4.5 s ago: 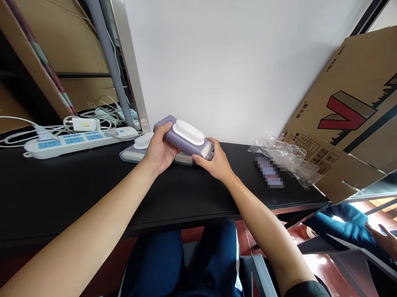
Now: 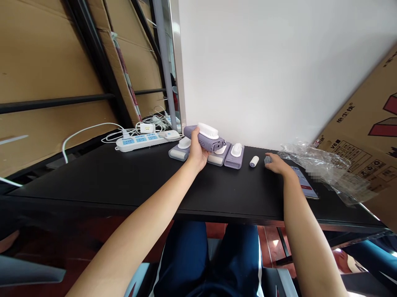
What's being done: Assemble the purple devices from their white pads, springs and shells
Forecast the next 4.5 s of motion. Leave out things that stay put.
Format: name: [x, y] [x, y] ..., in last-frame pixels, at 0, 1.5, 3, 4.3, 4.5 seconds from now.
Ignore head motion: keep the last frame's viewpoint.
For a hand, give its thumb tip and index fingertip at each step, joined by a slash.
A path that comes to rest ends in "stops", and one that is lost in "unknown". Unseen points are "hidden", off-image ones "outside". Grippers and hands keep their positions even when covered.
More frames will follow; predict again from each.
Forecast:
purple device body with white brush pad: [205, 138] [207, 139] [209, 140] [230, 142] [230, 143]
clear plastic cap: [268, 160] [260, 153] [270, 159] [273, 161] [273, 161]
small white roller: [254, 162] [254, 162] [269, 159] [272, 161] [272, 161]
purple end shell: [189, 131] [189, 132] [192, 132] [244, 147] [244, 149]
left hand: [198, 127]/[206, 130] [199, 127]/[207, 130] [201, 128]/[209, 130] [215, 131]/[216, 130] [216, 131]/[217, 130]
right hand: [267, 165]/[266, 155] [254, 151]/[260, 150] [268, 161]/[275, 156] [242, 149]/[243, 153] [242, 152]/[241, 153]

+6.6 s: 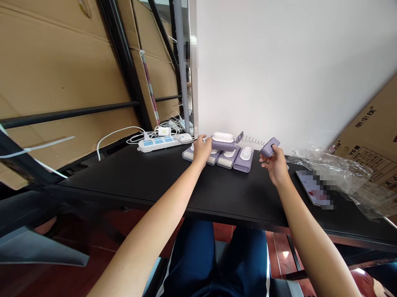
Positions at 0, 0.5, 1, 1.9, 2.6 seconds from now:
purple end shell: [269, 148] [254, 154] [260, 150] [274, 144] [278, 145]
metal coil spring: [253, 141] hidden hidden [263, 127] [257, 142]
small purple plate: [240, 137] hidden hidden [273, 173] [273, 173]
left hand: [210, 138]/[209, 136] [224, 138]/[227, 133] [210, 131]/[217, 135] [255, 150]/[257, 148] [258, 152]/[255, 145]
right hand: [272, 145]/[266, 150] [254, 154]/[249, 155] [260, 159]/[258, 145] [268, 148]/[275, 144] [276, 146]/[283, 142]

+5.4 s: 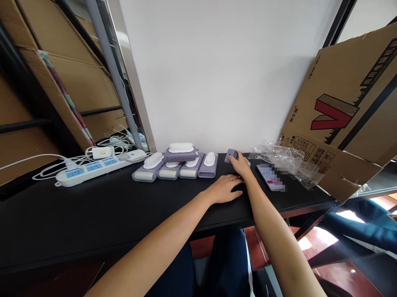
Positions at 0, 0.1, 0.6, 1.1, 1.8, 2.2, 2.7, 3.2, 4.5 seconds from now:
purple device body with white brush pad: [182, 152] [182, 152] [182, 152] [186, 151] [188, 150] [188, 151] [204, 153] [218, 157] [212, 152]
purple end shell: [231, 155] [230, 156] [231, 163] [232, 163] [233, 158] [232, 157] hidden hidden hidden
left hand: [242, 193]/[246, 183] [242, 194]/[247, 184] [244, 195]/[246, 185] [200, 149]/[201, 145] [199, 155]/[185, 144] [198, 155]/[186, 144] [209, 160]/[205, 141] [220, 170]/[224, 152] [216, 158]/[199, 136]
right hand: [230, 156]/[233, 152] [228, 157]/[234, 151] [229, 165]/[233, 159] [232, 166]/[233, 160] [231, 161]/[232, 156] [230, 160]/[231, 156] [220, 154]/[221, 148] [213, 159]/[215, 150] [220, 153]/[215, 144]

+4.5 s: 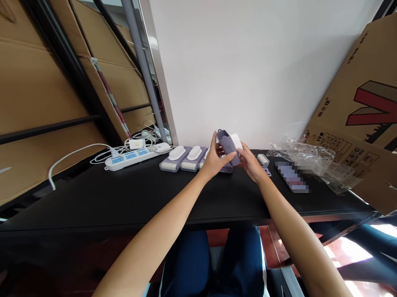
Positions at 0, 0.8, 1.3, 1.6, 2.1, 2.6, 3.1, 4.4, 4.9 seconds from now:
purple device body with white brush pad: [230, 147] [238, 155] [239, 155] [239, 156] [238, 154] [237, 155] [231, 149] [250, 171] [251, 166]
purple end shell: hidden hidden hidden hidden hidden hidden [243, 150] [258, 160] [258, 160]
left hand: [234, 153]/[218, 131] [239, 167]/[236, 141] [237, 166]/[236, 140] [237, 166]/[236, 140] [237, 165]/[235, 139] [238, 166]/[235, 139] [237, 161]/[224, 133] [251, 168]/[239, 156] [246, 169]/[248, 164]
right hand: [238, 148]/[233, 139] [244, 146]/[237, 147] [244, 145]/[237, 147] [244, 145]/[237, 146] [245, 145]/[238, 146] [244, 146]/[237, 147] [250, 142]/[243, 143] [273, 146]/[279, 145] [249, 156]/[248, 147]

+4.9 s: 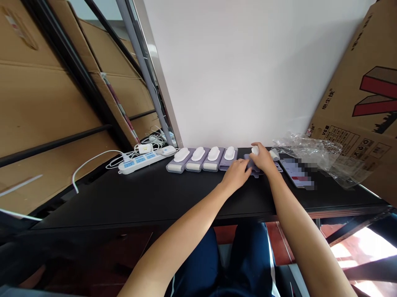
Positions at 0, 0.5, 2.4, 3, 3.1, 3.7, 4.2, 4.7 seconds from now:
purple device with white brush pad and roller: [228, 158] [230, 155] [209, 141] [213, 146] [214, 147] [214, 147] [212, 149] [211, 149]
second clear plastic cap: hidden hidden [264, 140] [234, 148] [235, 150] [238, 162] hidden hidden
left hand: [249, 167]/[250, 161] [239, 165]/[235, 151] [209, 153]/[203, 135] [213, 156]/[209, 138] [213, 157]/[209, 139] [212, 156]/[209, 136] [205, 154]/[212, 140] [202, 153]/[212, 140]
right hand: [252, 154]/[251, 145] [249, 154]/[249, 148] [256, 138]/[262, 132] [236, 150]/[237, 147] [237, 152]/[236, 150] [234, 134]/[229, 141] [226, 143]/[222, 150] [228, 146]/[223, 149]

